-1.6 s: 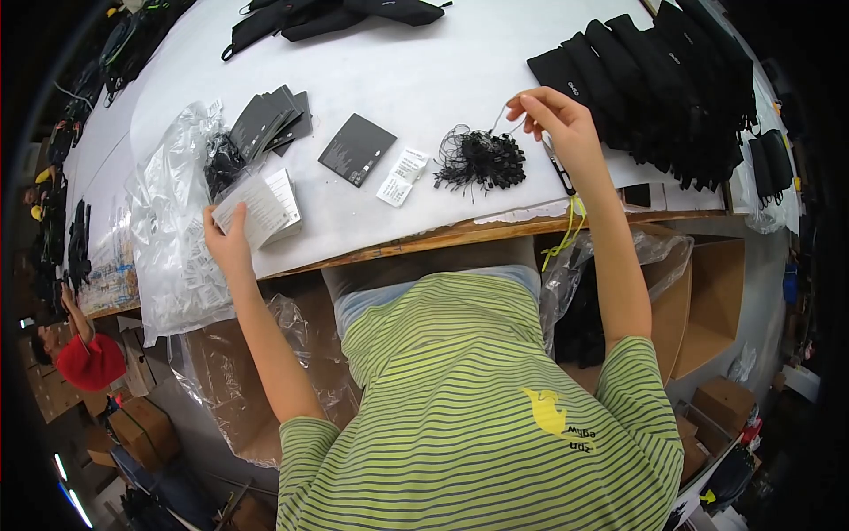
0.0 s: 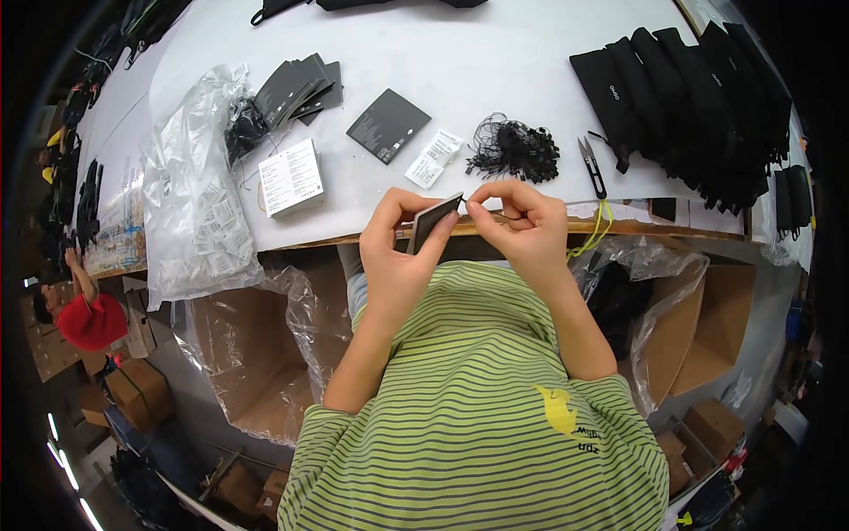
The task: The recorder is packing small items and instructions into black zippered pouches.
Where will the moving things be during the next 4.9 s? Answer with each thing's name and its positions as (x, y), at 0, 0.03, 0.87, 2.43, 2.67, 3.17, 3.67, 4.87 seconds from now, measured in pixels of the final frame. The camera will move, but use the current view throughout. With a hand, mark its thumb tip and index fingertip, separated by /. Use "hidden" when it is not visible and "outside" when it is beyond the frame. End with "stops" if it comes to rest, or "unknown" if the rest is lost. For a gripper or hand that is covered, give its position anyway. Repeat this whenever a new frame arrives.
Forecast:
black zippered pouch: hidden hidden hidden (436, 63) (432, 54) (436, 58) (438, 94) (428, 96)
heap of black pouches: outside outside outside (400, 22) (399, 18) (399, 30) stops
black and white folded hang tag: (434, 222) (435, 221) (441, 251) (565, 71) (590, 121) (455, 150) (466, 177) (466, 168)
black tag string: (475, 206) (475, 205) (447, 221) hidden hidden (472, 127) (446, 146) (448, 151)
left hand: (450, 218)/(437, 210) (450, 218)/(436, 211) (444, 228)/(441, 228) (434, 17)/(420, 5) (380, 28)/(360, 27) (440, 126)/(430, 120) (430, 155)/(431, 144) (443, 166)/(436, 161)
right hand: (472, 210)/(477, 203) (472, 211)/(479, 203) (457, 233)/(457, 221) (610, 63)/(600, 55) (631, 106)/(626, 107) (479, 131)/(478, 130) (447, 159)/(447, 148) (462, 126)/(455, 118)

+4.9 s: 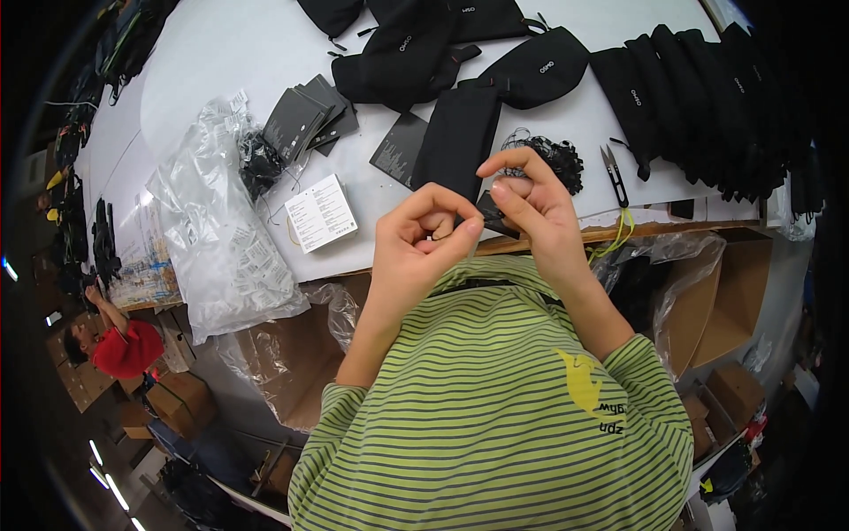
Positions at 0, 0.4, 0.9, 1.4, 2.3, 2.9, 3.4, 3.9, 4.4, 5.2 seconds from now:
black zippered pouch: (455, 143) (458, 143) (460, 143) (464, 153) (495, 245) (468, 237) (433, 235) (454, 291) (461, 296) (471, 273)
black and white folded hang tag: (497, 212) (495, 208) (496, 211) (524, 208) hidden hidden (578, 233) (604, 172) (527, 154) hidden
black tag string: (483, 210) (484, 207) (486, 208) (513, 259) hidden hidden (531, 206) (546, 206) (533, 213) hidden
left hand: (478, 224)/(472, 218) (479, 221)/(472, 217) (483, 223)/(475, 222) (501, 261)/(498, 254) (455, 255)/(473, 240) (436, 254)/(455, 235) (415, 248)/(401, 238) (432, 326)/(412, 312) (440, 331)/(419, 318) (473, 301)/(463, 278)
right hand: (496, 185)/(487, 174) (495, 192)/(486, 174) (490, 205)/(486, 186) (497, 144)/(497, 162) (502, 233)/(532, 226) (483, 229)/(494, 225) (568, 285)/(534, 200) (597, 179)/(596, 169) (530, 139)/(509, 162) (484, 282)/(498, 257)

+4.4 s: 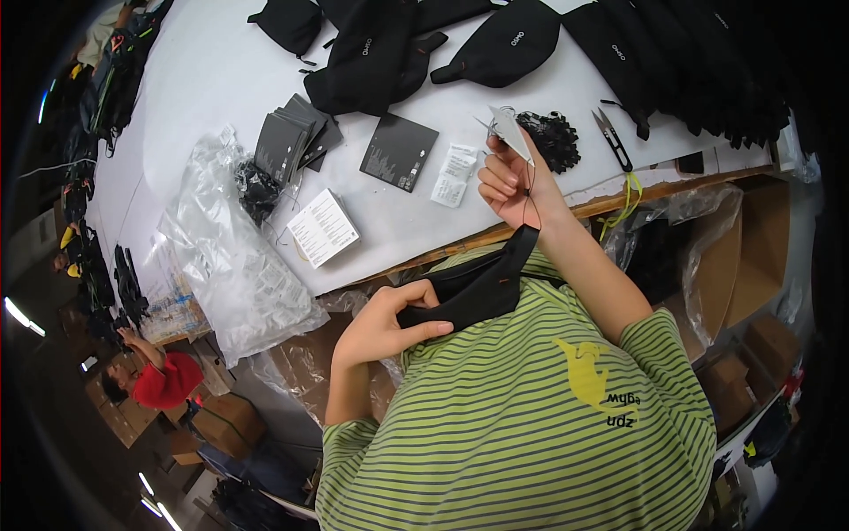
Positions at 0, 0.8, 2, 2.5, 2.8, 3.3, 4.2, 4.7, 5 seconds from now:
black zippered pouch: (464, 292) (472, 268) (461, 265) (397, 209) (373, 208) (390, 198) (394, 195) (412, 170) (448, 172)
small white sachet: (448, 191) (448, 191) (427, 173) (406, 192) hidden hidden hidden hidden hidden
left hand: (450, 329)/(428, 318) (477, 295)/(462, 275) (437, 185)/(428, 170) (366, 236)/(337, 183) (364, 211)/(377, 187) (340, 201)/(370, 171) (360, 165)/(391, 153) (376, 205)/(346, 160) (319, 198)/(264, 158)
right hand: (511, 118)/(493, 146) (486, 275)/(497, 246) (520, 293)/(527, 278) (479, 250)/(481, 230) (441, 245)/(452, 227) (480, 193)/(485, 218) (459, 250)/(468, 234) (457, 212)/(452, 180) (502, 189)/(482, 164)

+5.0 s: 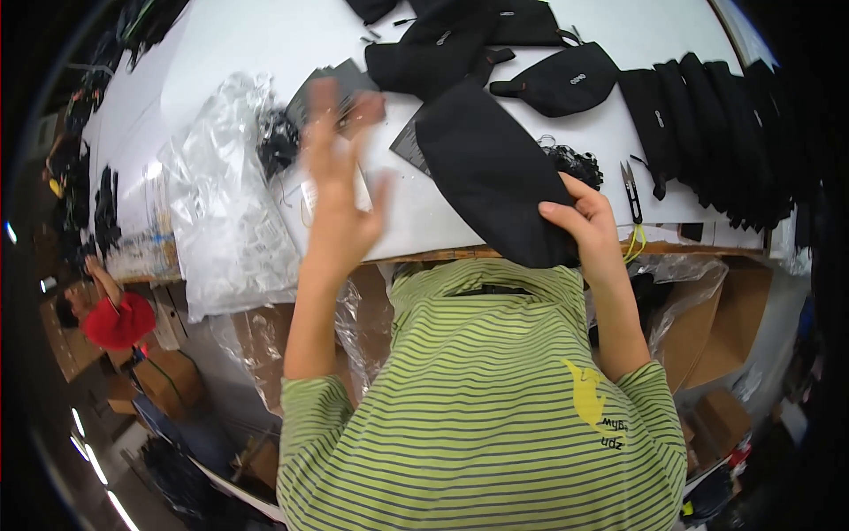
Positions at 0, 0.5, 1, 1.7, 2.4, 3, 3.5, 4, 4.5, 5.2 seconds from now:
black zippered pouch: (494, 175) (476, 218) (657, 80) hidden hidden hidden hidden hidden hidden hidden
black zippered pouch: (568, 80) (568, 80) (568, 80) (568, 80) (568, 80) (568, 80) (568, 80) (568, 80) (571, 85) (525, 149)
black and white folded hang tag: (337, 198) (337, 198) (337, 198) (336, 194) (370, 208) (456, 219) (476, 256) (506, 239) (558, 200) (513, 221)
black tag string: hidden hidden hidden hidden (533, 150) (495, 190) (503, 217) (513, 211) (575, 221) (495, 207)
left hand: (362, 161)/(331, 97) (442, 213)/(441, 174) (370, 186)/(367, 160) (343, 205)/(293, 193) (364, 214)/(338, 189) (472, 211)/(458, 214) (465, 224)/(475, 230) (501, 204)/(496, 207) (509, 114)/(497, 100) (482, 212)/(484, 193)
right hand: (541, 206)/(525, 178) (515, 222)/(511, 172) (711, 119)/(718, 107) (625, 149)/(624, 138) (532, 161)/(535, 157) (497, 205)/(510, 168) (509, 220)/(512, 214) (522, 216)/(522, 213) (573, 209)/(572, 212) (502, 219)/(502, 211)

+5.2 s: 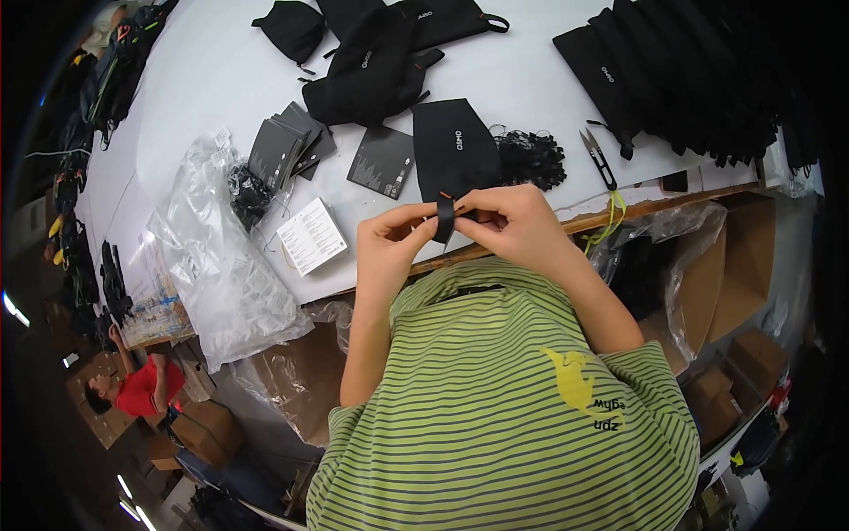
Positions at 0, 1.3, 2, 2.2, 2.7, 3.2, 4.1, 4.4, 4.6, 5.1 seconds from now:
black zippered pouch: (455, 153) (444, 161) (464, 161) (447, 196) (445, 223) (420, 222) (391, 230) (419, 259) (452, 281) (467, 285)
black and white folded hang tag: (474, 223) (471, 243) hidden hidden hidden hidden (584, 175) (592, 154) (538, 148) (511, 144)
black tag string: (451, 214) (450, 225) hidden hidden hidden hidden hidden hidden (531, 213) (539, 216)
left hand: (439, 222)/(438, 203) (446, 233)/(438, 229) (500, 276)/(499, 267) (446, 222)/(442, 200) (433, 249)/(438, 227) (412, 247)/(419, 227) (385, 248)/(374, 240) (414, 278)/(401, 268) (450, 311)/(435, 300) (461, 314)/(449, 302)
right hand: (459, 225)/(459, 216) (458, 215)/(463, 220) (469, 189)/(475, 167) (496, 203)/(492, 189) (504, 214)/(496, 198) (482, 234)/(476, 201) (592, 177)/(593, 159) (602, 164)/(598, 158) (557, 139)/(537, 143) (525, 129)/(520, 145)

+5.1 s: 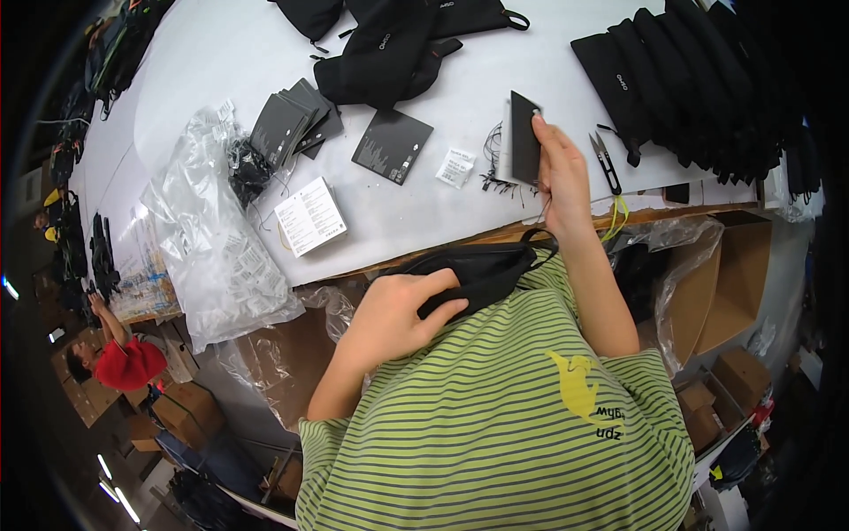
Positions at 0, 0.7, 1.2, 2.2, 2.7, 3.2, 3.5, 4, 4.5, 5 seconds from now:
black zippered pouch: (471, 275) (461, 256) (474, 238) (454, 200) (377, 175) (417, 178) (434, 194) (677, 16) (721, 61) hidden
black and white folded hang tag: (310, 215) (310, 215) (310, 215) (310, 215) (310, 215) (310, 215) (310, 215) (310, 215) (304, 216) (286, 234)
small white sachet: (454, 169) (454, 169) (419, 133) hidden hidden hidden hidden hidden hidden hidden
left hand: (460, 306)/(448, 292) (454, 177)/(443, 170) (426, 152)/(416, 137) (450, 211)/(448, 188) (363, 166)/(376, 153) (373, 190)/(370, 159) (369, 205)/(337, 177) (300, 205)/(268, 195) (307, 224)/(267, 224) (284, 233)/(264, 224)
right hand: (536, 125)/(530, 141) (502, 297)/(511, 277) (521, 269)/(529, 259) (491, 125)/(472, 117) (455, 243)/(467, 222) (477, 216)/(450, 183) (510, 201)/(509, 153) (743, 90)/(752, 74) (708, 78)/(717, 60) (523, 203)/(521, 198)

